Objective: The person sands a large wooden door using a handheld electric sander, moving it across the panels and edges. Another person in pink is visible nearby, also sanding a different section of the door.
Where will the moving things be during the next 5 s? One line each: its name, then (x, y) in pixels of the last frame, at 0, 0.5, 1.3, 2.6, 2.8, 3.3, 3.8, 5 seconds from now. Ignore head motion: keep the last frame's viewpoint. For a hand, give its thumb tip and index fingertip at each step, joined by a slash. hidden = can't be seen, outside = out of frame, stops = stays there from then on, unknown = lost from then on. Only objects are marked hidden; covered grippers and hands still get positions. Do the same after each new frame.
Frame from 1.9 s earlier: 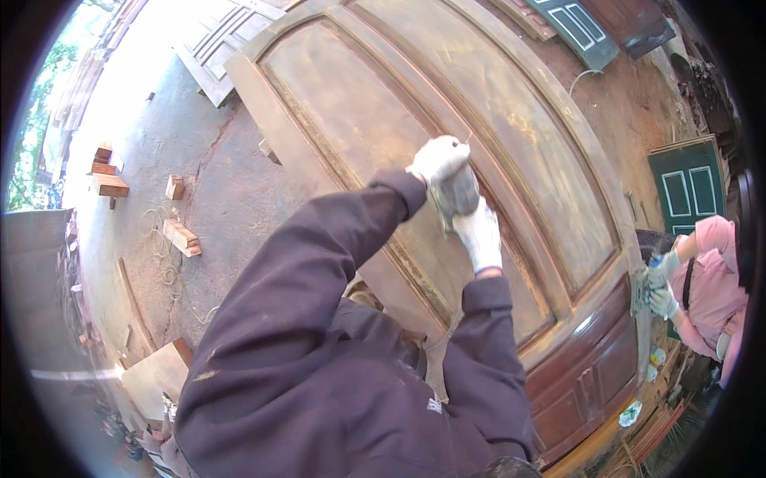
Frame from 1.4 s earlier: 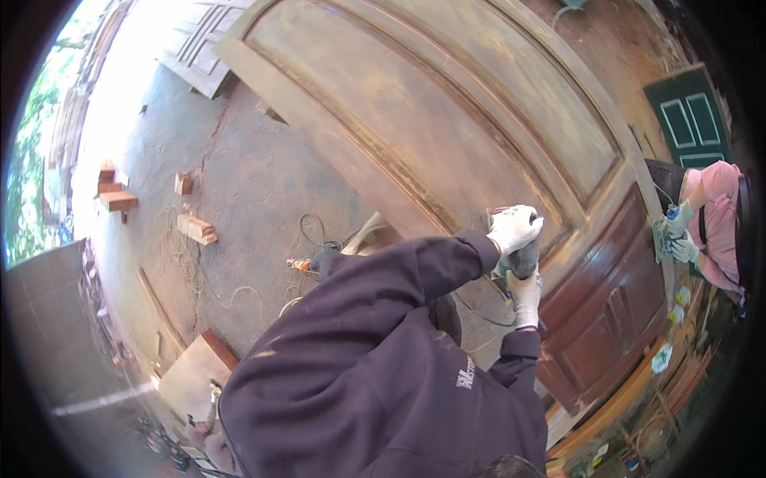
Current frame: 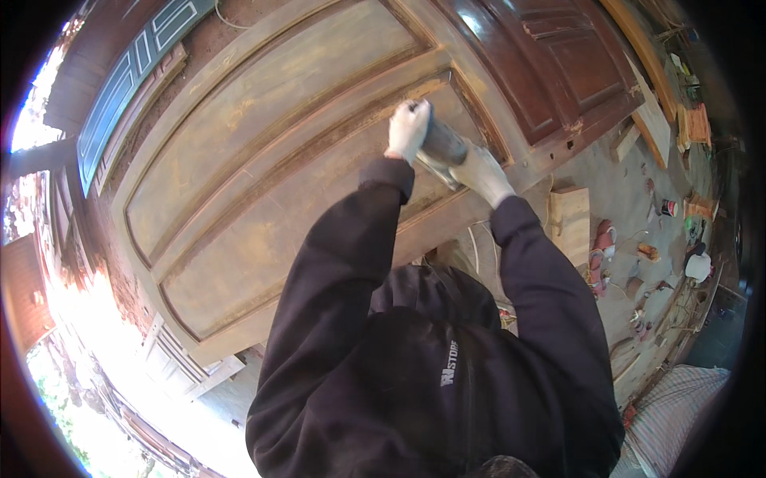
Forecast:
gray corded electric sander: (439, 142) (447, 234) (568, 141) (598, 123) (605, 125) (561, 148) (604, 131) (516, 182)
left hand: (425, 102)/(420, 108) (430, 210)/(426, 216) (581, 160)/(576, 117) (603, 125)/(603, 103) (609, 130)/(609, 112) (562, 162)/(552, 139) (611, 144)/(600, 117) (493, 177)/(477, 195)
right hand: (454, 165)/(462, 141) (465, 256)/(466, 224) (538, 165)/(543, 152) (600, 113)/(610, 103) (604, 124)/(612, 108) (559, 161)/(557, 136) (606, 143)/(604, 121) (539, 181)/(526, 170)

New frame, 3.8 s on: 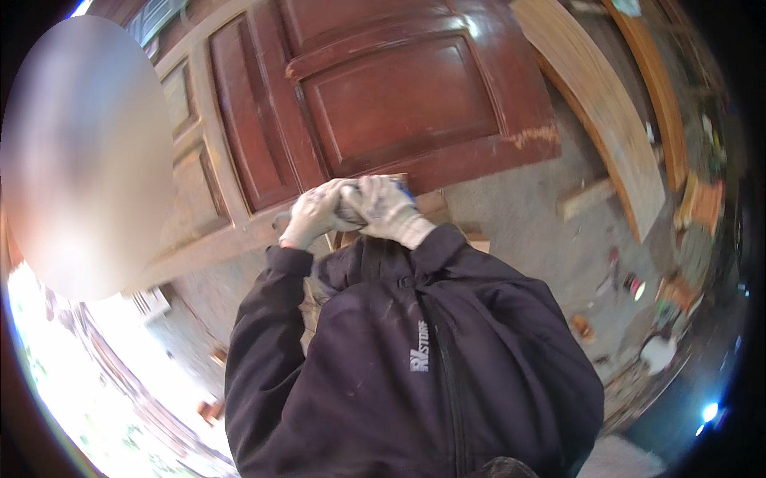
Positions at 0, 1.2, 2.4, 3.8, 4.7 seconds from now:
gray corded electric sander: (351, 206) (231, 244) (255, 245) (242, 223) (385, 182)
left hand: (359, 225)/(355, 183) (217, 235)/(218, 244) (246, 233)/(247, 245) (229, 215)/(233, 225) (383, 165)/(366, 174)
right hand: (357, 222)/(351, 192) (236, 251)/(217, 241) (270, 257)/(244, 243) (255, 236)/(229, 225) (416, 201)/(384, 165)

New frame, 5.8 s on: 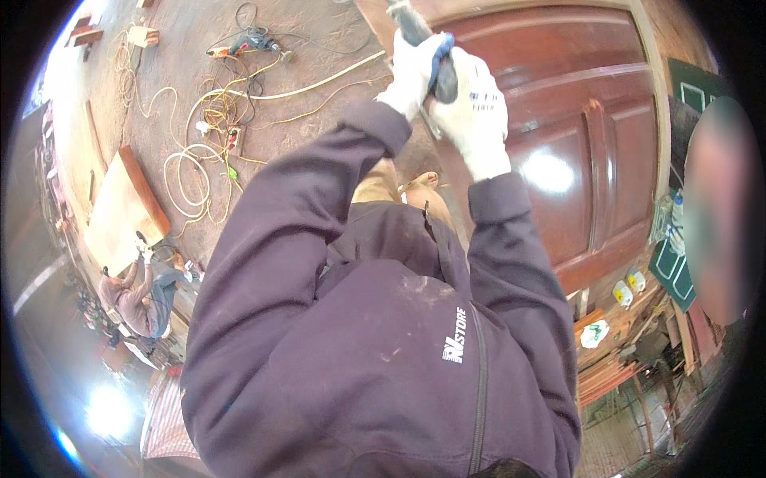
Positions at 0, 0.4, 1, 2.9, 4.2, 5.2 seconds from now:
gray corded electric sander: (433, 62) (493, 224) (455, 143) (460, 131) (488, 254) (510, 313)
left hand: (447, 39)/(427, 29) (510, 214)/(494, 187) (467, 123)/(450, 105) (435, 107)/(462, 83) (468, 250)/(497, 234) (499, 306)/(513, 295)
right hand: (431, 92)/(452, 51) (491, 254)/(517, 229) (452, 179)/(481, 142) (443, 133)/(473, 114) (484, 265)/(505, 272) (502, 317)/(519, 325)

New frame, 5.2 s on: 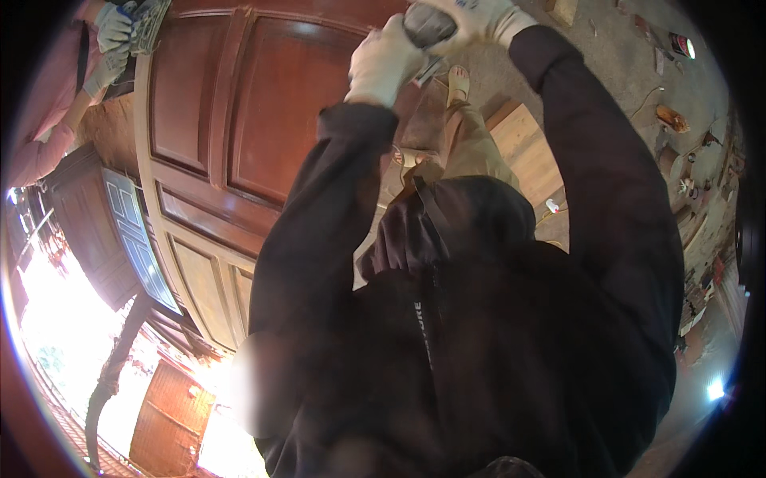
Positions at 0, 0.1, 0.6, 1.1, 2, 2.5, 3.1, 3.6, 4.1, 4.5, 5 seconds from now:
gray corded electric sander: (430, 26) (395, 78) (345, 198) outside (354, 215) (451, 16) (398, 142) (429, 94) outside (377, 154) (428, 101)
left hand: (437, 51)/(409, 32) (411, 96)/(377, 72) (356, 221)/(326, 199) (455, 19)/(432, 7) (370, 230)/(340, 203) (456, 38)/(425, 11) (400, 164)/(378, 115) (428, 123)/(407, 71) (458, 3)/outside (394, 175)/(355, 139) (430, 125)/(397, 78)
right hand: (440, 48)/(428, 3) (401, 94)/(385, 53) (339, 222)/(330, 197) (464, 17)/outside (355, 234)/(343, 212) (456, 35)/outside (397, 163)/(398, 118) (431, 108)/(425, 59) (472, 4)/outside (376, 176)/(369, 135) (428, 111)/(424, 65)

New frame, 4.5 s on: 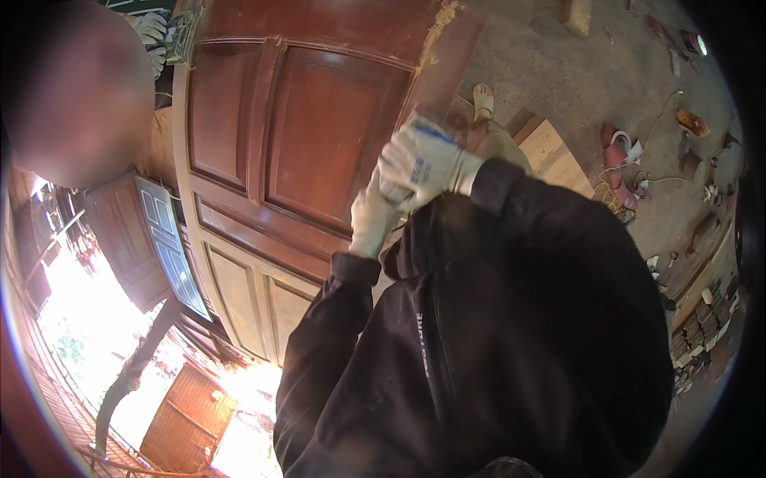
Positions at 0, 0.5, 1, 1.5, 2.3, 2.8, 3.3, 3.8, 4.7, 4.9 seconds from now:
gray corded electric sander: (399, 179) (440, 129) (453, 101) (369, 257) (474, 84) (400, 262) (430, 181) (443, 90) (363, 270) (387, 220)
left hand: (415, 197)/(379, 165) (445, 150)/(413, 108) (460, 121)/(426, 92) (382, 263)/(363, 255) (473, 92)/(447, 80) (405, 264)/(387, 254) (436, 182)/(409, 169) (437, 97)/(429, 97) (363, 275)/(362, 273) (387, 221)/(384, 221)
right hand: (397, 200)/(390, 164) (439, 141)/(433, 99) (451, 122)/(436, 76) (373, 276)/(354, 256) (498, 78)/(449, 73) (409, 263)/(381, 264) (450, 185)/(408, 177) (467, 99)/(412, 88) (374, 278)/(342, 276) (406, 223)/(363, 223)

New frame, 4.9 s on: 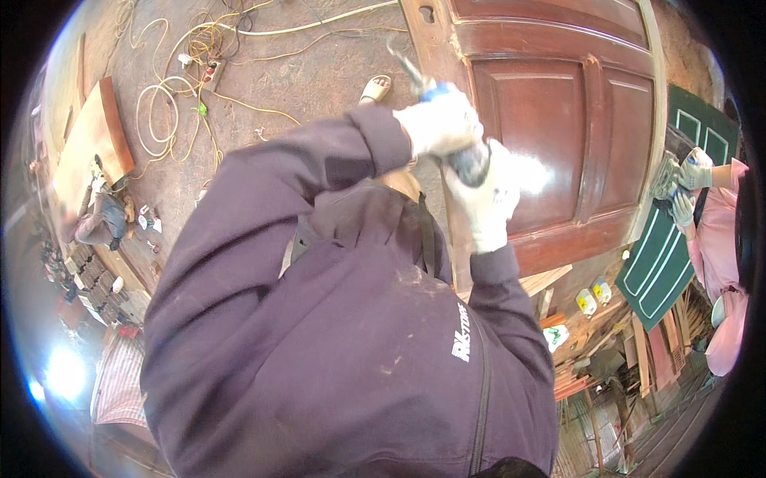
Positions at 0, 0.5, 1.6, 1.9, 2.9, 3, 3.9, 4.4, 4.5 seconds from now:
gray corded electric sander: (462, 149) (466, 152) (443, 63) (454, 59) (438, 41) (433, 39) (442, 43) (425, 23) (444, 52)
left hand: (458, 140)/(458, 132) (466, 142)/(466, 136) (442, 53)/(453, 56) (450, 45)/(469, 54) (436, 38)/(465, 43) (429, 29)/(453, 34) (439, 34)/(463, 37) (420, 15)/(450, 24) (445, 44)/(472, 51)
right hand: (445, 166)/(488, 140) (453, 165)/(492, 136) (425, 67)/(476, 63) (437, 59)/(488, 58) (420, 49)/(470, 40) (420, 46)/(468, 38) (428, 46)/(477, 43) (412, 28)/(459, 23) (425, 56)/(474, 53)

